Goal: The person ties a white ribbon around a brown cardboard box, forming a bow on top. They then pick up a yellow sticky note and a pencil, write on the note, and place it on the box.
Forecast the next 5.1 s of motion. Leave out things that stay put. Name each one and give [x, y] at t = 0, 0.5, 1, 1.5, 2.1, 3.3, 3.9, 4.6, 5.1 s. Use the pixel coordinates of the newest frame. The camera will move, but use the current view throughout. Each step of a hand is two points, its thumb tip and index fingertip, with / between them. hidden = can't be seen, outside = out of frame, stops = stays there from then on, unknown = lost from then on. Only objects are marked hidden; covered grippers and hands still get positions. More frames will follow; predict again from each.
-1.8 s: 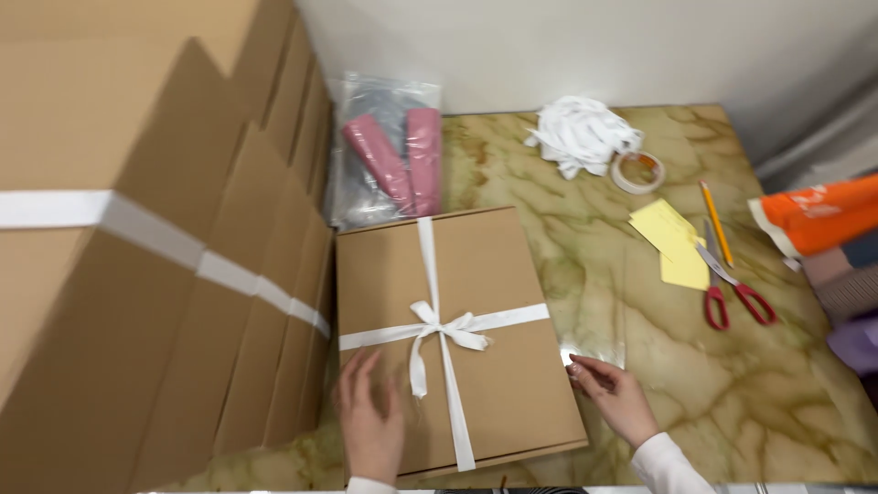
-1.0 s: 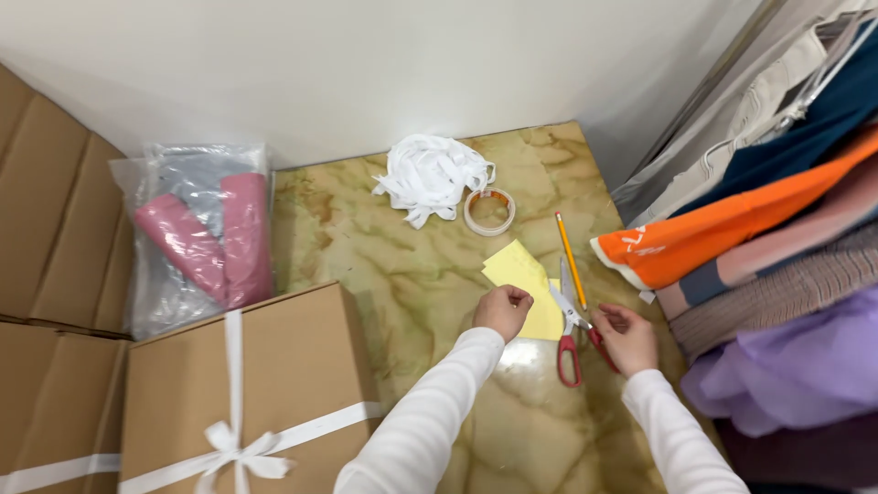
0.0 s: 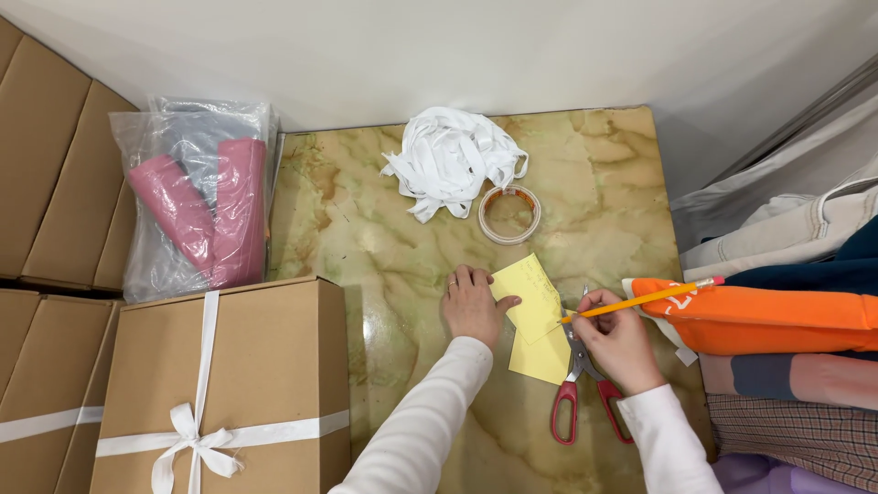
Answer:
yellow pencil with pink eraser: [641, 299] [624, 360] [558, 408] outside outside outside outside outside outside
yellow sticky note: [528, 294] [525, 330] [485, 382] [435, 465] outside outside outside outside outside
left hand: [517, 303]/[487, 284] [521, 306]/[508, 305] [469, 358]/[458, 370] [442, 432]/[428, 436] [348, 483]/[356, 466] outside outside outside outside
right hand: [579, 321]/[579, 312] [580, 302]/[566, 292] [527, 351]/[550, 353] [492, 401]/[525, 404] [395, 455]/[423, 479] outside/[311, 478] outside outside outside

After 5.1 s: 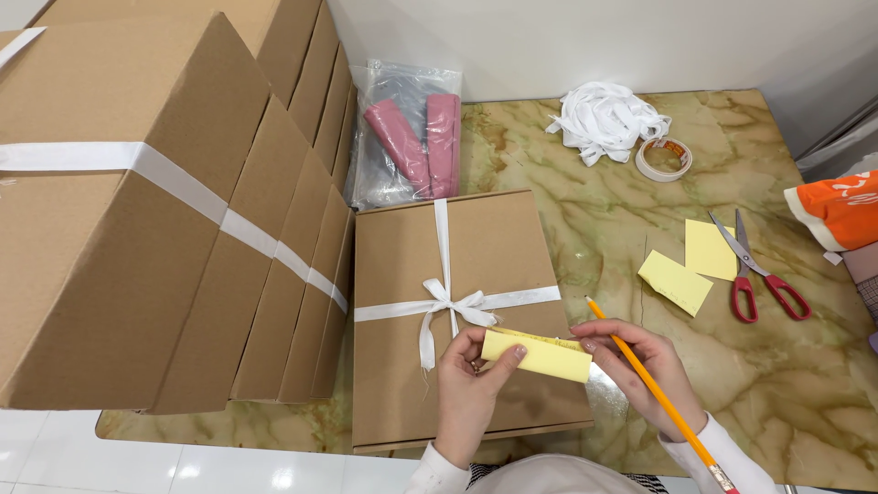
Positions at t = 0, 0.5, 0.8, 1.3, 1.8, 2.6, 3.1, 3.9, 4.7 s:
yellow pencil with pink eraser: [660, 395] [661, 401] [658, 404] [653, 407] [649, 407] [666, 398] [675, 390] [699, 402] [724, 400]
yellow sticky note: [538, 355] [533, 353] [532, 353] [529, 357] [522, 355] [546, 346] [555, 349] [561, 363] [566, 354]
left hand: [522, 348]/[504, 341] [515, 340]/[504, 338] [516, 340]/[504, 341] [513, 334]/[504, 334] [509, 336]/[490, 336] [504, 336]/[499, 338] [523, 342]/[502, 322] [554, 352]/[551, 350] [537, 344]/[575, 343]
right hand: [592, 348]/[574, 336] [592, 350]/[571, 342] [587, 353]/[570, 344] [584, 355]/[566, 350] [570, 358]/[561, 342] [579, 348]/[582, 327] [588, 342]/[588, 323] [610, 363]/[594, 340] [615, 331]/[600, 331]

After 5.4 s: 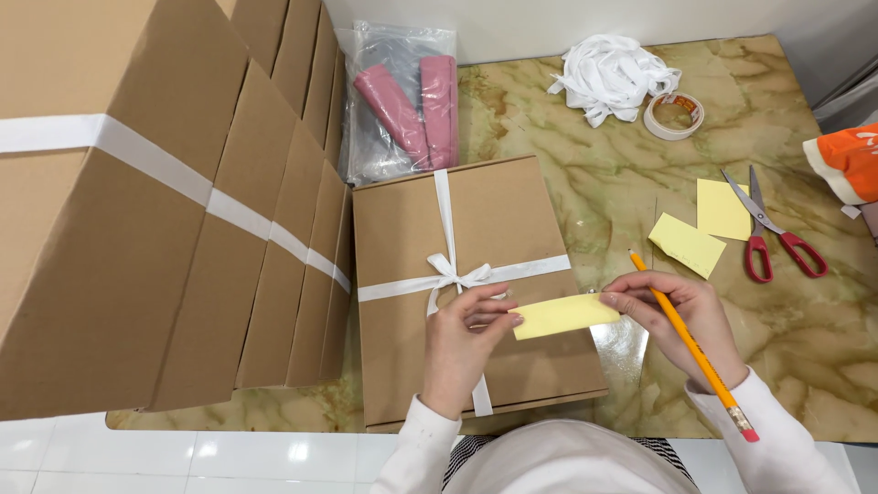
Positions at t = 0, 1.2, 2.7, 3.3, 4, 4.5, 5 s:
yellow pencil with pink eraser: [693, 344] [657, 350] [596, 343] [592, 341] [578, 344] [581, 345] [586, 342]
yellow sticky note: [564, 316] [540, 331] [539, 330] [537, 327] [549, 322] [551, 323] [538, 327]
left hand: [519, 318]/[512, 290] [503, 336]/[499, 335] [504, 333]/[494, 329] [506, 330]/[480, 303] [536, 333]/[535, 330] [544, 331]/[536, 325] [528, 351]/[532, 321]
right hand: [605, 299]/[606, 296] [576, 308]/[578, 306] [567, 312]/[568, 306] [564, 311]/[566, 306] [567, 311]/[564, 311] [570, 315]/[564, 313] [564, 311]/[573, 307]

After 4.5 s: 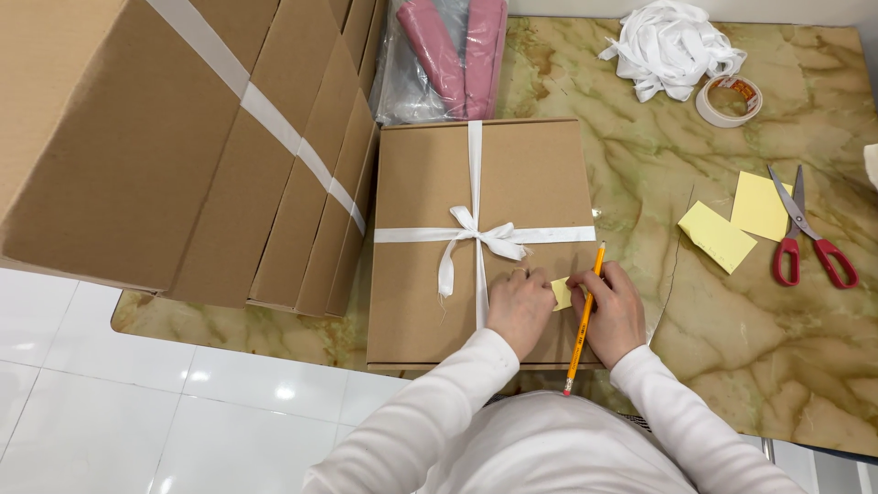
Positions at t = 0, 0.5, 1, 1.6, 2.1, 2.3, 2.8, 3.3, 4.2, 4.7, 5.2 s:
yellow pencil with pink eraser: [586, 318] [591, 317] [583, 311] [620, 315] [584, 317] [596, 317] [594, 315] [592, 317] stops
yellow sticky note: [558, 294] [546, 295] [550, 294] [548, 297] [524, 307] [530, 306] [543, 302] stops
left hand: [550, 302]/[542, 294] [532, 316]/[540, 289] [517, 320]/[529, 293] [517, 321]/[527, 290] [509, 328]/[509, 315] stops
right hand: [580, 289]/[574, 285] [575, 284]/[585, 280] [537, 299]/[586, 284] [597, 289]/[625, 289] [528, 282]/[528, 272] [520, 282]/[536, 300] [525, 288]/[537, 315] [527, 286]/[540, 315] [533, 285]/[546, 316] stops

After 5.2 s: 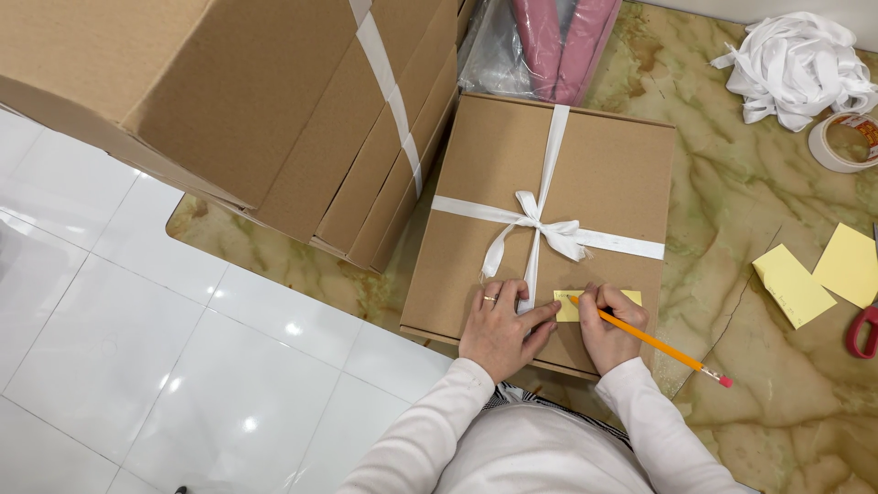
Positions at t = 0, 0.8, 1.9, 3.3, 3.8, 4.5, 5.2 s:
yellow pencil with pink eraser: [648, 339] [662, 347] [662, 339] [672, 342] [672, 342] [672, 345] [686, 344]
right hand: [592, 289]/[598, 321] [591, 285]/[608, 297] [596, 289]/[602, 318] [609, 291]/[612, 319] [612, 289]/[615, 321] [615, 290]/[616, 321] [623, 289]/[625, 319]

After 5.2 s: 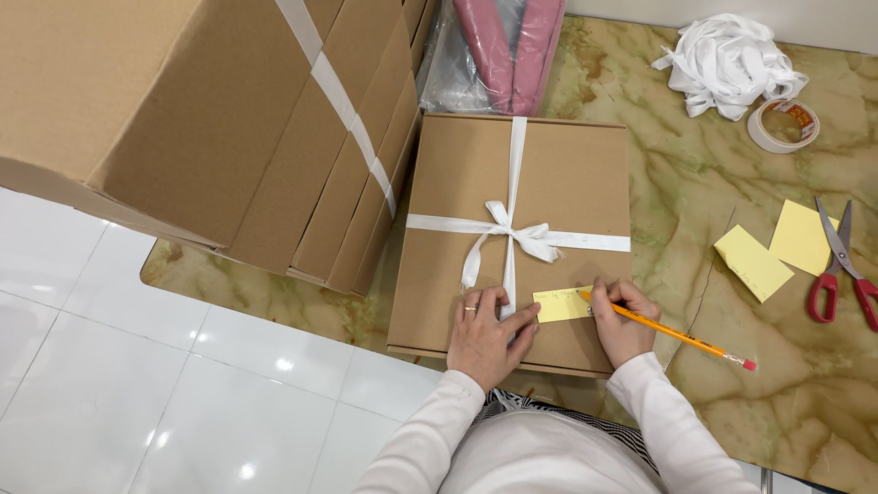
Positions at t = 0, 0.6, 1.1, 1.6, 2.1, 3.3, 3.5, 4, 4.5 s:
yellow pencil with pink eraser: [665, 329] [665, 331] [662, 330] [660, 330] [674, 341] [625, 339] [622, 339] [626, 340] [635, 339]
right hand: [600, 284]/[606, 312] [602, 287]/[607, 313] [603, 286]/[607, 313] [604, 283]/[607, 310] [612, 275]/[611, 302] [560, 295]/[569, 325] [558, 297]/[568, 327] [564, 296]/[571, 327] [570, 297]/[578, 326]

